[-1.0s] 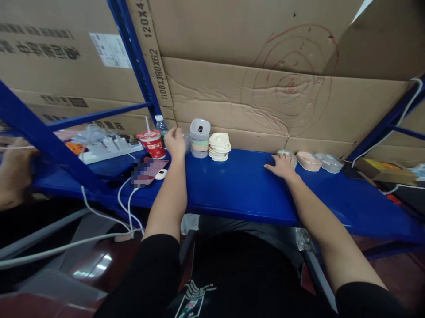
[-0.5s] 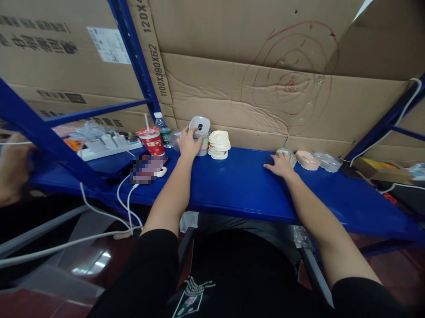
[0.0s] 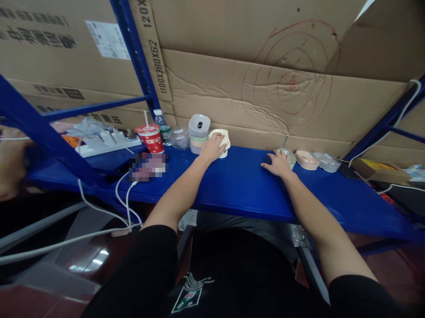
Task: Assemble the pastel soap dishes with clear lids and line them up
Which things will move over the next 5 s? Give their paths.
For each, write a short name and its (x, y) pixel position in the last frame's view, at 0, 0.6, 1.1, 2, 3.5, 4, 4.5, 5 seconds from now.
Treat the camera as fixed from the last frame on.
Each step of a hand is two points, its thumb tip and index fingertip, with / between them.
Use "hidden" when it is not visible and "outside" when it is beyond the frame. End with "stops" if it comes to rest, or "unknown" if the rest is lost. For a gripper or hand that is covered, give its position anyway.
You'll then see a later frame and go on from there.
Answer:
cream soap dish base: (220, 136) (220, 130) (252, 162) (247, 165) stops
lavender soap dish body: (199, 125) (199, 125) (199, 125) (199, 125) (199, 125) (199, 125) (200, 125) (220, 122)
left hand: (225, 144)/(224, 137) (221, 141)/(224, 135) (245, 170)/(245, 166) (221, 148)/(220, 141) (222, 146)/(221, 138) (177, 133)/(171, 128) (207, 136)/(196, 125) (218, 137)/(211, 128)
right hand: (261, 164)/(267, 155) (260, 166)/(264, 159) (259, 169)/(255, 155) (253, 171)/(254, 163) (253, 171)/(253, 164) (253, 171)/(254, 164) (253, 171)/(254, 163) (255, 163)/(257, 153)

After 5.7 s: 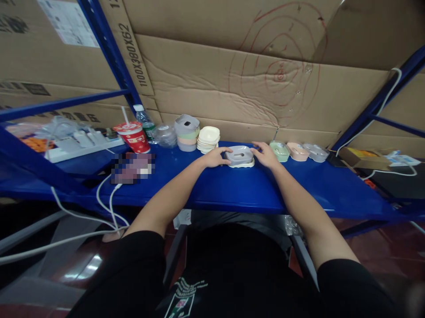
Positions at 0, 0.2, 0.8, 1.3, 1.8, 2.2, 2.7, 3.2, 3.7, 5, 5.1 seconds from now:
lavender soap dish body: (239, 155) (239, 156) (240, 161) (236, 159) (236, 160) (236, 160) (237, 159) (238, 162) (236, 161) (261, 150) (261, 150)
clear soap dish lid: hidden hidden hidden hidden (163, 133) (163, 132) (181, 119) (238, 153) (236, 155) (261, 145) (261, 145)
left hand: (232, 165)/(233, 152) (234, 167)/(231, 146) (231, 169)/(233, 150) (190, 128)/(187, 124) (173, 137)/(158, 129) (169, 134)/(157, 128) (195, 126)/(182, 116) (238, 159)/(236, 147) (230, 163)/(232, 151) (225, 154)/(225, 147) (221, 149)/(221, 142)
right hand: (250, 150)/(249, 144) (245, 159)/(246, 149) (248, 168)/(249, 157) (245, 166)/(245, 155) (245, 165)/(245, 155) (246, 166)/(245, 155) (245, 165)/(245, 152) (245, 161)/(247, 148) (244, 163)/(245, 151) (250, 157)/(253, 147) (250, 158)/(252, 149)

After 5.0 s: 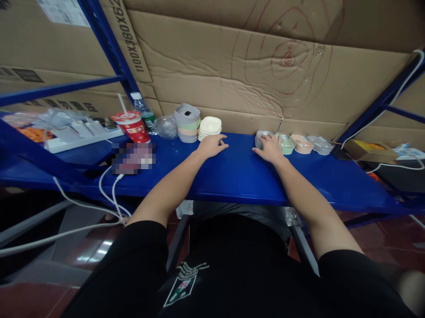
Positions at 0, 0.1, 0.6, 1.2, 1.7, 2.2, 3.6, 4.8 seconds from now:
cream soap dish base: (211, 125) (211, 124) (212, 126) (234, 154) (234, 154) (235, 157) (235, 157) hidden
lavender soap dish body: (187, 113) (187, 113) (187, 113) (187, 113) (185, 110) hidden (235, 152) (235, 152)
left hand: (226, 146)/(227, 138) (223, 140)/(223, 133) (211, 135)/(212, 131) (220, 140)/(218, 134) (187, 123)/(181, 117) unknown
right hand: (252, 149)/(255, 139) (252, 150)/(255, 141) (253, 147)/(258, 139) (239, 164)/(237, 151) (240, 163)/(239, 151) (242, 148)/(247, 131) (245, 146)/(250, 157) (247, 141)/(251, 134)

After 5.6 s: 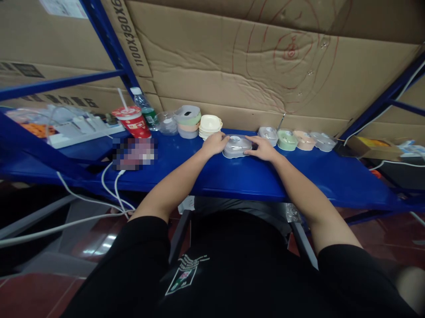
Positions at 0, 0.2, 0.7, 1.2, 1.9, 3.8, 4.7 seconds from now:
lavender soap dish body: (236, 150) (236, 150) (237, 150) (239, 146) (249, 137) stops
clear soap dish lid: (236, 144) (236, 144) (238, 144) (240, 139) (249, 132) stops
cream soap dish base: (211, 123) (211, 123) (211, 123) (211, 123) (216, 122) (234, 153) (231, 159)
lavender soap dish body: (188, 113) (188, 113) (188, 113) (188, 113) (188, 113) hidden (232, 151)
left hand: (229, 137)/(227, 142) (231, 141)/(228, 145) (233, 145)/(229, 139) (232, 137)/(229, 141) (217, 133)/(215, 128) unknown
right hand: (243, 153)/(243, 137) (245, 153)/(242, 137) (246, 151)/(243, 136) (241, 151)/(237, 141) (246, 147)/(246, 138) (243, 149)/(241, 137) (237, 163)/(237, 149)

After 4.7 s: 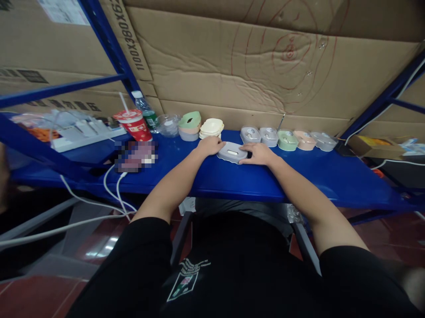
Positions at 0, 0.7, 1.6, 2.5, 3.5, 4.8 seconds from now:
lavender soap dish body: (232, 152) (232, 152) (232, 152) (232, 154) (233, 156) (313, 162)
clear soap dish lid: (169, 122) (168, 123) (211, 113) (232, 147) (233, 150) (314, 156)
left hand: (225, 143)/(222, 147) (176, 128)/(172, 127) (201, 116)/(197, 113) (228, 136)/(228, 138) (229, 140)/(228, 143) (212, 139)/(213, 133)
right hand: (238, 164)/(237, 150) (238, 162)/(237, 149) (241, 149)/(244, 128) (240, 154)/(242, 139) (240, 155)/(243, 146) (243, 149)/(248, 154)

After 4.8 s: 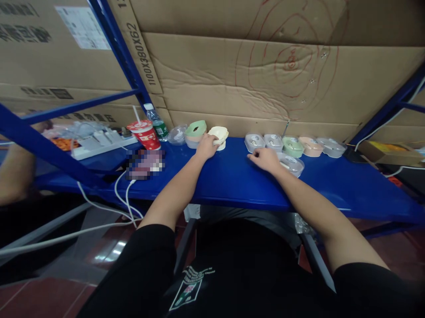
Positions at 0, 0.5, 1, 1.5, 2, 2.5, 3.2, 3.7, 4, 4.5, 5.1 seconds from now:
cream soap dish base: (218, 134) (218, 134) (220, 134) (234, 139) (240, 163) stops
cream soap dish base: hidden hidden hidden hidden (216, 137) (218, 137) (221, 135) (227, 128) (217, 136) stops
left hand: (217, 146)/(218, 140) (215, 144)/(217, 141) (216, 141)/(215, 137) (224, 134)/(222, 131) (232, 155)/(226, 157) (220, 147)/(216, 141) (218, 141)/(217, 139) (222, 142)/(218, 139) (222, 145)/(218, 140) (182, 135)/(181, 129) (199, 131)/(196, 128)
right hand: (248, 156)/(253, 160) (252, 151)/(254, 155) (271, 139)/(272, 146) (287, 136)/(288, 142) (254, 151)/(256, 153) (258, 150)/(259, 151) (299, 134)/(298, 141) (255, 153)/(253, 152) (258, 151)/(257, 152) stops

